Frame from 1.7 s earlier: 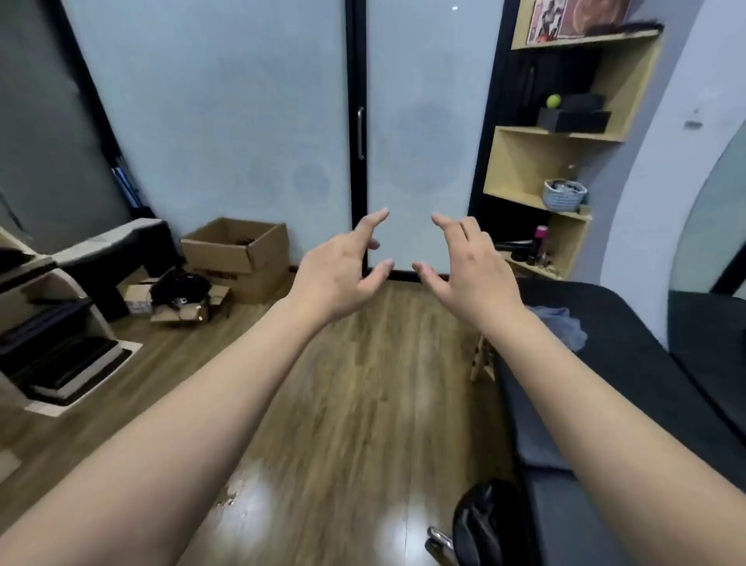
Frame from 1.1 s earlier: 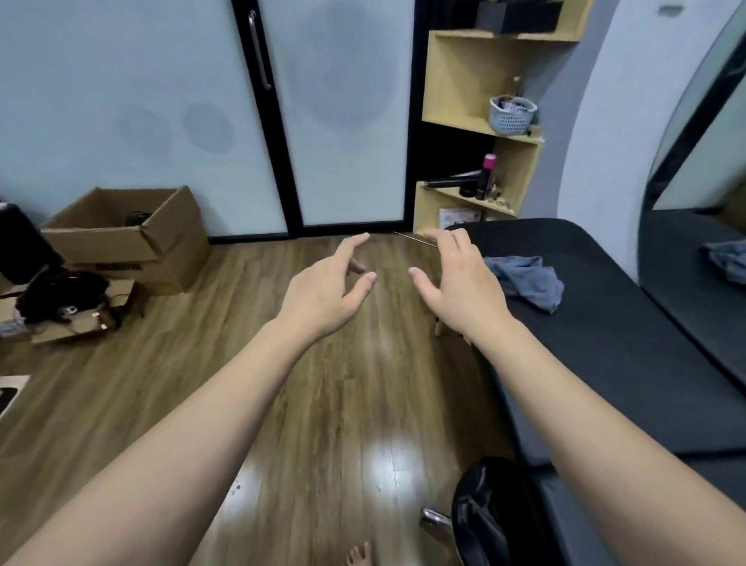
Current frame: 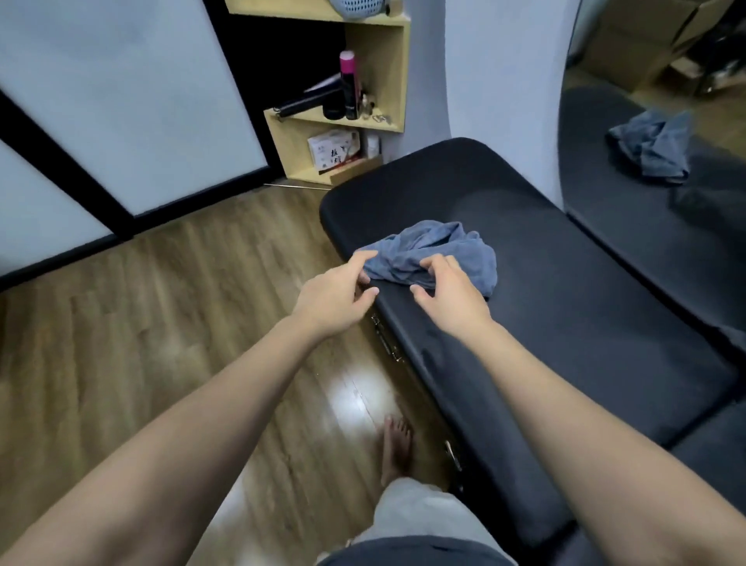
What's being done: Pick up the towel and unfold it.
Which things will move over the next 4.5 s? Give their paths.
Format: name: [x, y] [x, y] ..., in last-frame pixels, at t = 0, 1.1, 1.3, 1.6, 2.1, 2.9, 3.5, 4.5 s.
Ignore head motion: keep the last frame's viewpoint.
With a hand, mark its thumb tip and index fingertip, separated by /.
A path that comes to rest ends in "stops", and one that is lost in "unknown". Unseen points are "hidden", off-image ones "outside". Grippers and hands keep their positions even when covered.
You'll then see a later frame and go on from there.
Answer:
blue-gray towel: [431, 250] [420, 248] [415, 251] [385, 211] [314, 148] [228, 198] [257, 244] [207, 185]
left hand: [373, 287]/[374, 253] [396, 249]/[394, 240] [381, 218]/[377, 211] [353, 178]/[339, 172] [236, 199]/[238, 193] [74, 262]/[82, 269] [59, 252]/[71, 257] [122, 105]/[137, 110]
right hand: [413, 286]/[423, 267] [418, 256]/[435, 247] [419, 229]/[432, 228] [391, 127]/[399, 134] outside outside [331, 115]/[360, 115] [132, 102]/[133, 87]

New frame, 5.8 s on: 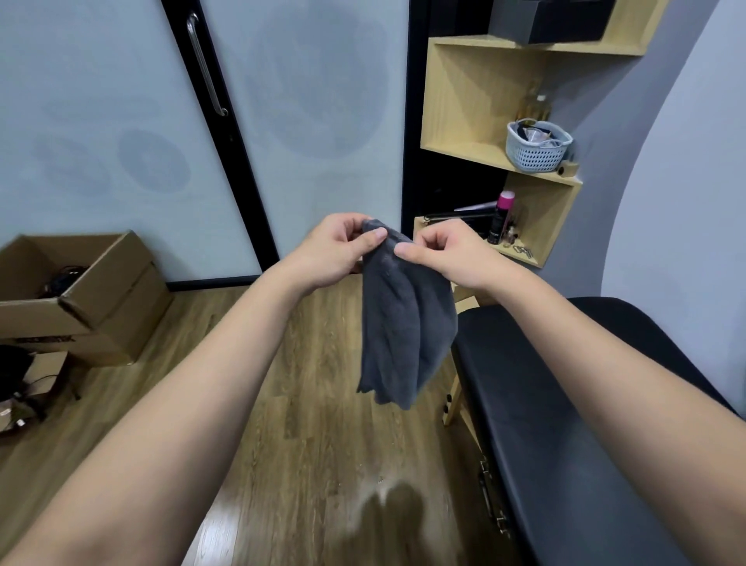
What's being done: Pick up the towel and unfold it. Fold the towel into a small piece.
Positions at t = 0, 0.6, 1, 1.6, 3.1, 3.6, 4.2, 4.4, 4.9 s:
blue-gray towel: [403, 315] [346, 315] [355, 242] [379, 227] [346, 235] [344, 270] [335, 304] [338, 197] [337, 221]
left hand: [380, 232]/[389, 241] [286, 177]/[289, 194] [231, 153]/[237, 156] [200, 75]/[202, 75] [221, 193]/[261, 224] [228, 245]/[228, 235] [222, 219]/[218, 210] [197, 157]/[147, 124] [194, 139]/[192, 141]
right hand: [394, 248]/[430, 266] [417, 333]/[439, 328] [464, 187]/[481, 190] [521, 77]/[509, 72] [436, 180]/[408, 214] [445, 177]/[439, 199] [432, 208]/[432, 213] [460, 147]/[487, 87] [474, 107]/[474, 104]

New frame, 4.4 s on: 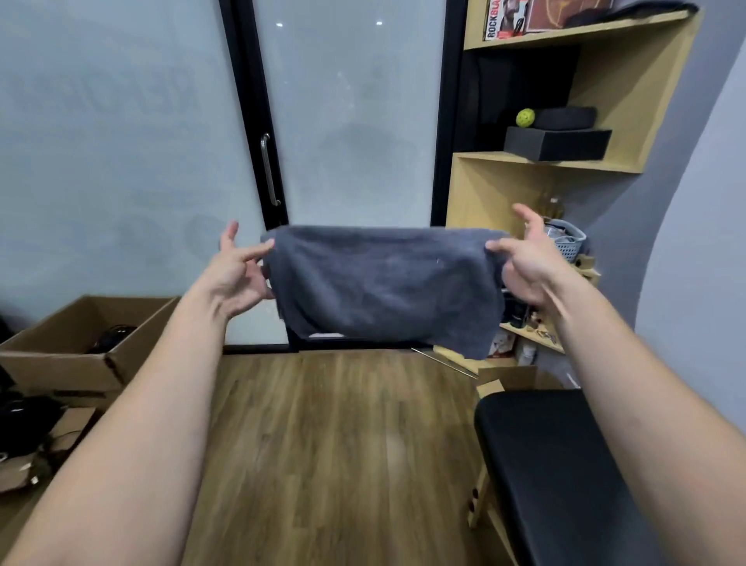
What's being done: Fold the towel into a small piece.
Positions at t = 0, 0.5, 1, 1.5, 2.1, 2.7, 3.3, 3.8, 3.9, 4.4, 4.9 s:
blue-gray towel: [385, 286] [383, 305] [377, 284] [383, 298] [395, 341] [397, 315] [366, 307] [376, 248] [364, 263] [352, 327] [288, 307]
left hand: [279, 251]/[244, 225] [279, 238]/[278, 240] [258, 243]/[265, 214] [279, 241]/[281, 251] [395, 260]/[386, 269] [389, 257]/[391, 250] [343, 236]/[351, 228] [315, 170]/[314, 162] [311, 188]/[310, 181] [362, 251]/[358, 243] [275, 212]/[262, 215]
right hand: [486, 252]/[506, 209] [497, 224]/[497, 222] [489, 235]/[479, 214] [490, 232]/[511, 242] [394, 258]/[414, 265] [418, 247]/[430, 252] [414, 282]/[423, 281] [416, 197]/[420, 187] [407, 215]/[403, 217] [346, 258]/[362, 265] [369, 325]/[372, 338]

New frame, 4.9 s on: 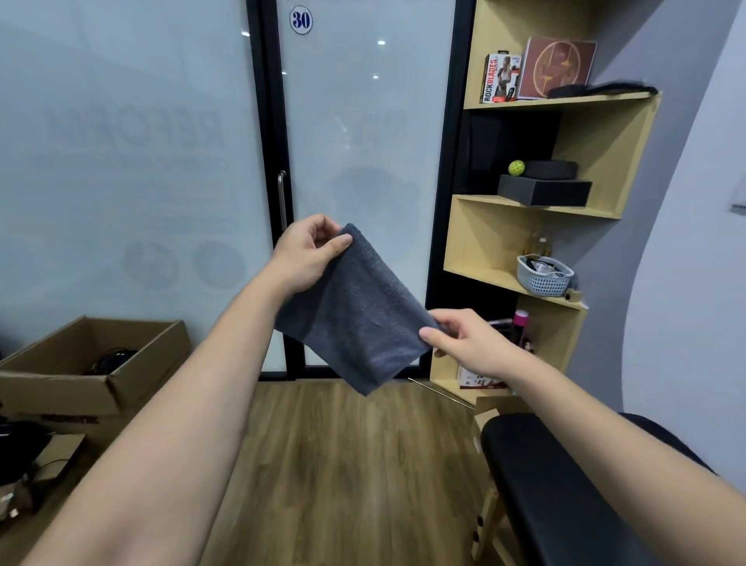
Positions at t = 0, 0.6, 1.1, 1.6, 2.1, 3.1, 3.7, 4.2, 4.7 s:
blue-gray towel: [356, 315] [332, 347] [329, 401] [247, 496] outside hidden hidden outside outside
left hand: [349, 238]/[341, 240] [336, 266]/[330, 266] [319, 329]/[307, 321] [163, 519]/[156, 511] outside unknown
right hand: [422, 332]/[423, 344] [341, 312]/[347, 284] [321, 337]/[319, 341] [244, 441]/[236, 439] outside unknown

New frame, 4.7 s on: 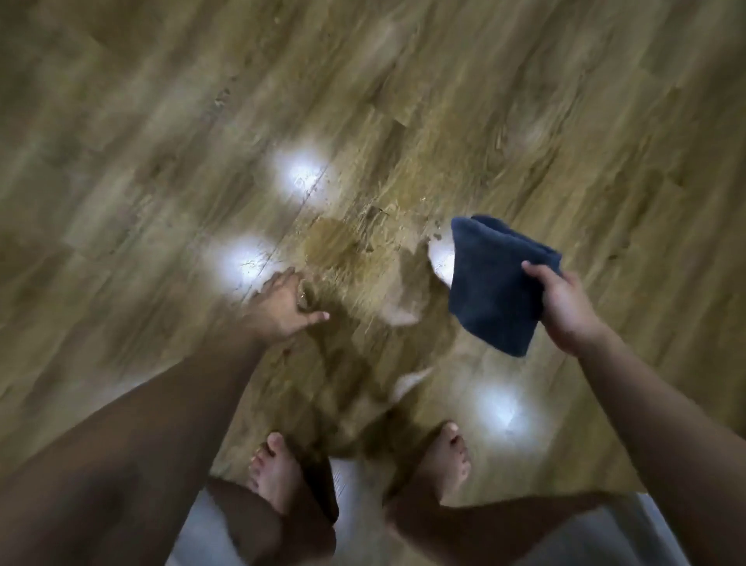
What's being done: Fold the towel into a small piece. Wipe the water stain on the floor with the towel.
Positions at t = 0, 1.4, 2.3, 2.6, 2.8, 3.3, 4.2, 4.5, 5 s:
blue-gray towel: [499, 282] [405, 317] [374, 324] [421, 275] [405, 248] [380, 308] [361, 272] [392, 291] [391, 291]
left hand: [328, 315]/[302, 273] [283, 277]/[257, 255] [285, 277]/[258, 253] [286, 276]/[258, 253] [285, 277]/[258, 253] [281, 278]/[259, 254] [282, 282]/[261, 253] [233, 261]/[246, 255] [218, 252]/[208, 242]
right hand: [522, 266]/[512, 257] [382, 354]/[381, 308] [357, 358]/[346, 318] [394, 290]/[400, 255] [369, 246]/[389, 218] [360, 344]/[352, 302] [340, 304]/[335, 264] [369, 317]/[366, 276] [366, 315]/[373, 273]

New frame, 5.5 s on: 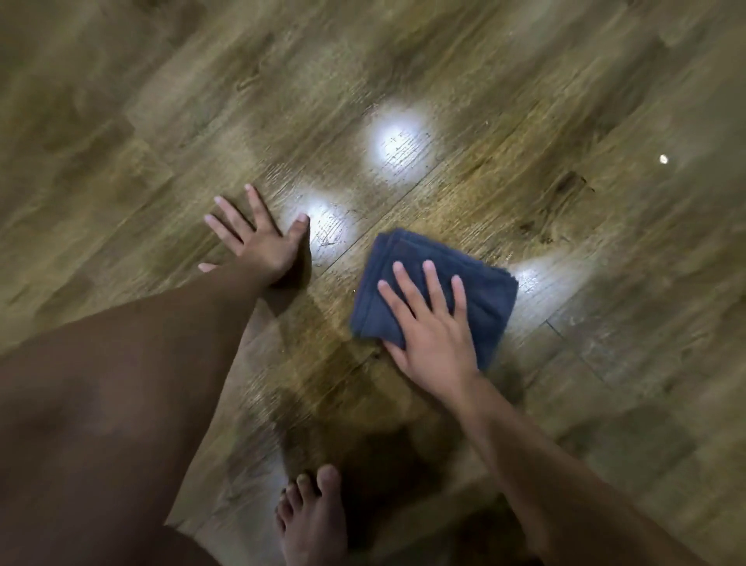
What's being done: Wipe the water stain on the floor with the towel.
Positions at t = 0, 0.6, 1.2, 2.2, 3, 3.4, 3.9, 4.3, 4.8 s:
blue-gray towel: [434, 299] [400, 274] [411, 110] [383, 120] [414, 161] [533, 216] [602, 291] [679, 274] [627, 204]
left hand: [302, 207]/[246, 184] [299, 206]/[244, 181] [286, 191]/[252, 179] [283, 187]/[258, 181] [295, 196]/[258, 186] [307, 213]/[266, 181] [523, 209]/[497, 163] [519, 233]/[492, 158] [528, 250]/[492, 157]
right hand: [388, 338]/[388, 281] [362, 328]/[354, 267] [357, 123]/[371, 77] [331, 151]/[334, 98] [370, 183]/[371, 133] [488, 249]/[498, 198] [537, 317]/[562, 270] [622, 284]/[656, 244] [561, 207]/[596, 165]

